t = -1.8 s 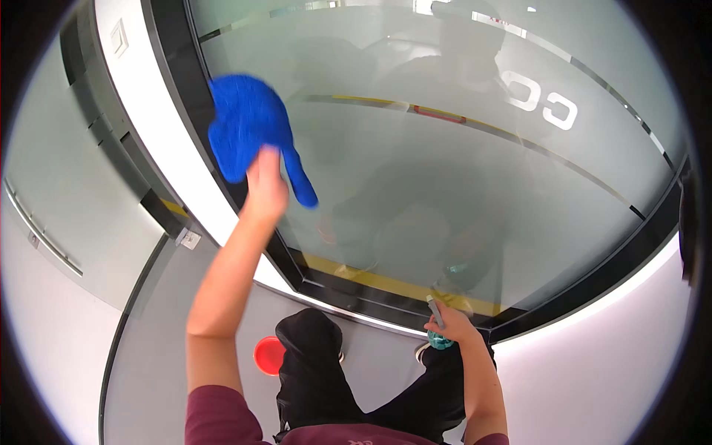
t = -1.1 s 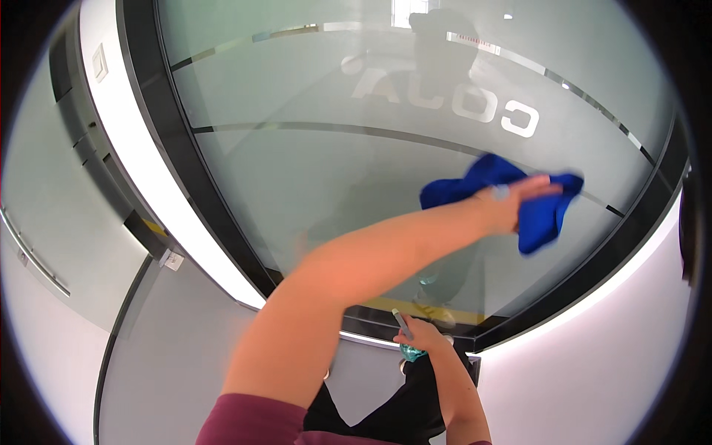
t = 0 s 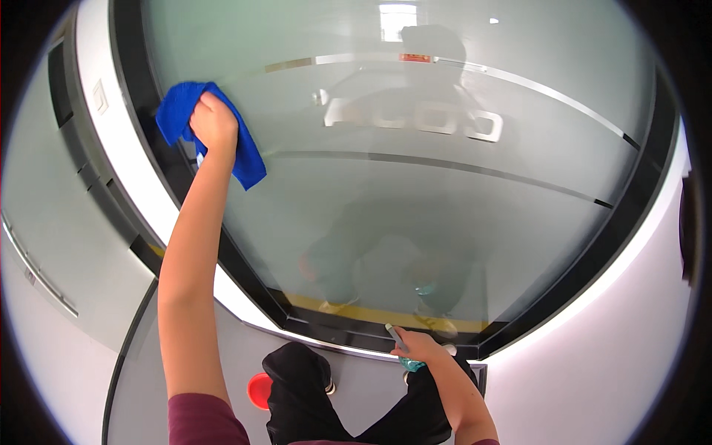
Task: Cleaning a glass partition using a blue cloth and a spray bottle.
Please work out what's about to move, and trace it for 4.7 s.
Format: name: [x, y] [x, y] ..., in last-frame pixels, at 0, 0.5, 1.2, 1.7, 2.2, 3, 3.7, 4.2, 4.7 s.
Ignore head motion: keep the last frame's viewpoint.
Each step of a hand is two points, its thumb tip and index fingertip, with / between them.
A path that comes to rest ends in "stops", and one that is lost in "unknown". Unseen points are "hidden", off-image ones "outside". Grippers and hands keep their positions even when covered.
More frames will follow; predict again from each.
blue cloth: [200, 120] [543, 120] [481, 23] outside [612, 134] [618, 114] [575, 215] [559, 232] [523, 272]
teal spray bottle: [408, 357] [404, 356] [410, 357] [401, 355] [399, 356] [402, 354] [402, 355] [405, 353] [393, 350]
left hand: [206, 92]/[212, 100] [561, 149]/[548, 96] [498, 31]/[487, 12] outside [626, 155]/[630, 130] [626, 131]/[634, 118] [580, 235]/[592, 222] [555, 245]/[569, 242] unknown

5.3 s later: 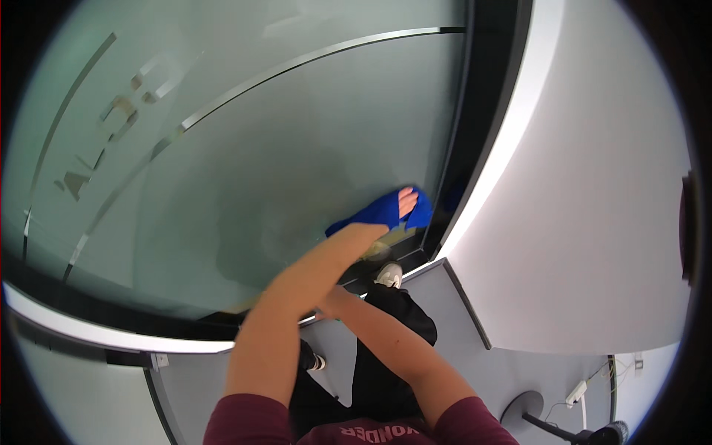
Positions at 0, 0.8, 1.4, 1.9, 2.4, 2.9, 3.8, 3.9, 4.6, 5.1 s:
blue cloth: [392, 210] [407, 164] [321, 157] [343, 232] [296, 248] [263, 204] [121, 247] [141, 259] [224, 303] [192, 264]
teal spray bottle: [322, 314] [318, 319] [315, 314] [295, 338] [294, 352] [309, 345] [335, 335] [336, 338] [330, 333] [328, 332]
left hand: [398, 211]/[412, 202] [391, 174]/[391, 164] [322, 178]/[311, 177] [334, 236]/[347, 221] [291, 259]/[298, 253] [274, 228]/[270, 210] [139, 249]/[122, 240] [152, 259]/[130, 248] [227, 292]/[219, 289] [205, 265]/[181, 260]
right hand: [305, 313]/[296, 289] [317, 327]/[304, 307] [318, 327]/[302, 305] [297, 346]/[263, 320] [303, 365]/[268, 330] [300, 360]/[288, 350] [331, 359]/[317, 363] [334, 361]/[318, 366] [334, 354]/[318, 358] [333, 353]/[319, 357]

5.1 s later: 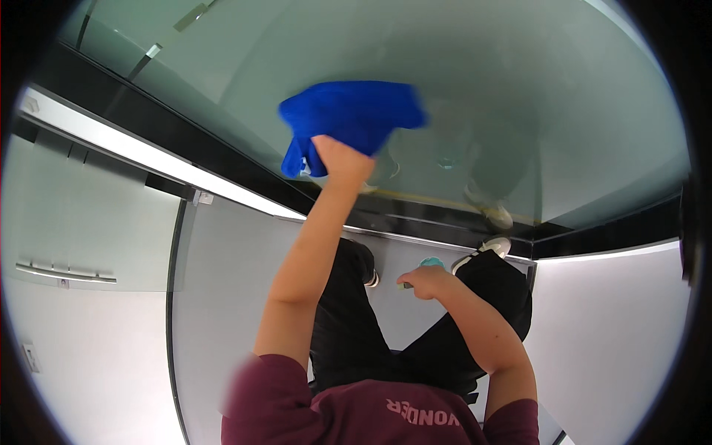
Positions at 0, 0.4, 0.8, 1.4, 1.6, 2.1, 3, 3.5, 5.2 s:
blue cloth: [347, 117] [332, 186] [415, 207] [562, 247] [550, 257] [444, 225] [429, 218] [352, 201] [411, 220]
teal spray bottle: [428, 267] [436, 271] [436, 275] [430, 281] [428, 284] [424, 289] [424, 275] [435, 274] [435, 275]
left hand: [365, 127]/[335, 105] [304, 166]/[312, 159] [392, 178]/[402, 170] [555, 226]/[560, 223] [543, 233]/[548, 232] [436, 223]/[434, 219] [415, 213]/[415, 213] [371, 205]/[365, 205] [380, 204]/[408, 198]
right hand: [420, 291]/[402, 285] [422, 293]/[403, 287] [415, 298]/[400, 293] [438, 297]/[430, 292] [433, 303]/[426, 298] [404, 314]/[401, 310] [416, 299]/[400, 296] [421, 296]/[408, 293] [434, 290]/[414, 283]

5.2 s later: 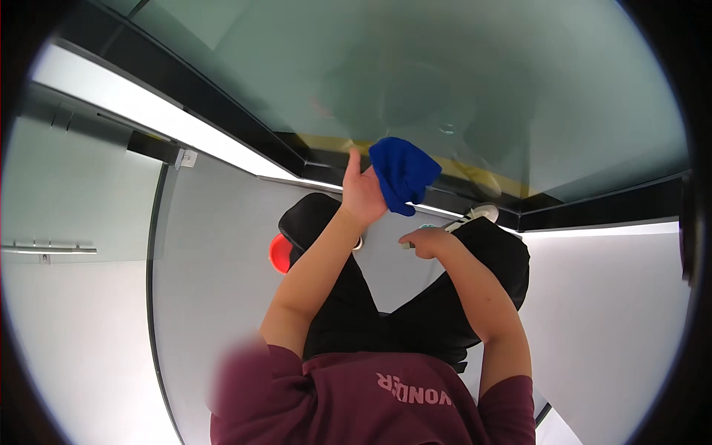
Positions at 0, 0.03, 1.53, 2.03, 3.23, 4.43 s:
blue cloth: [402, 172] [396, 172] [374, 232] [382, 238] [396, 185] [405, 240]
left hand: [370, 154]/[399, 150] [364, 153]/[394, 149] [374, 227]/[367, 226] [381, 236]/[376, 233] [368, 220]/[413, 205] [377, 222]/[387, 212]
right hand: [420, 251]/[399, 243] [421, 251]/[400, 243] [426, 250]/[405, 245] [428, 253]/[406, 248] [418, 250]/[399, 245] [387, 241]/[374, 227]

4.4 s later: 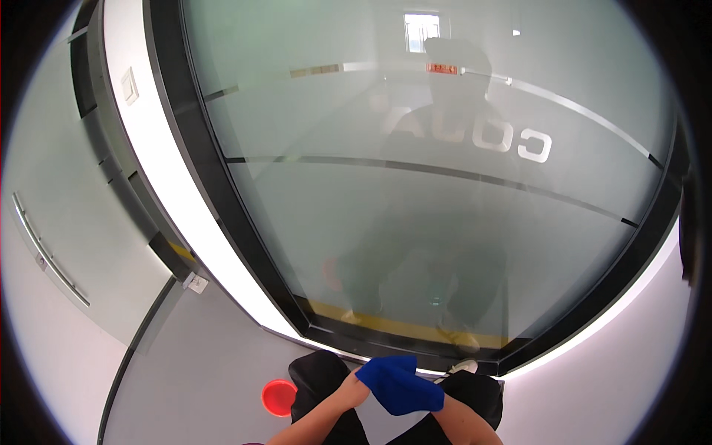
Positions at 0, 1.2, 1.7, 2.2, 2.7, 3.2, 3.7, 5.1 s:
blue cloth: [398, 385] [379, 367] [389, 373] [382, 386] [377, 397] stops
teal spray bottle: hidden [385, 406] [388, 403] [380, 406] [375, 416] stops
left hand: [378, 372]/[386, 365] [375, 378]/[375, 364] [383, 383]/[390, 377] [378, 389]/[386, 389] [372, 397]/[371, 399] [368, 394]/[367, 397] stops
right hand: [384, 388]/[374, 377] [390, 409]/[378, 397] [388, 405]/[386, 394] [389, 375]/[387, 362] outside outside outside outside

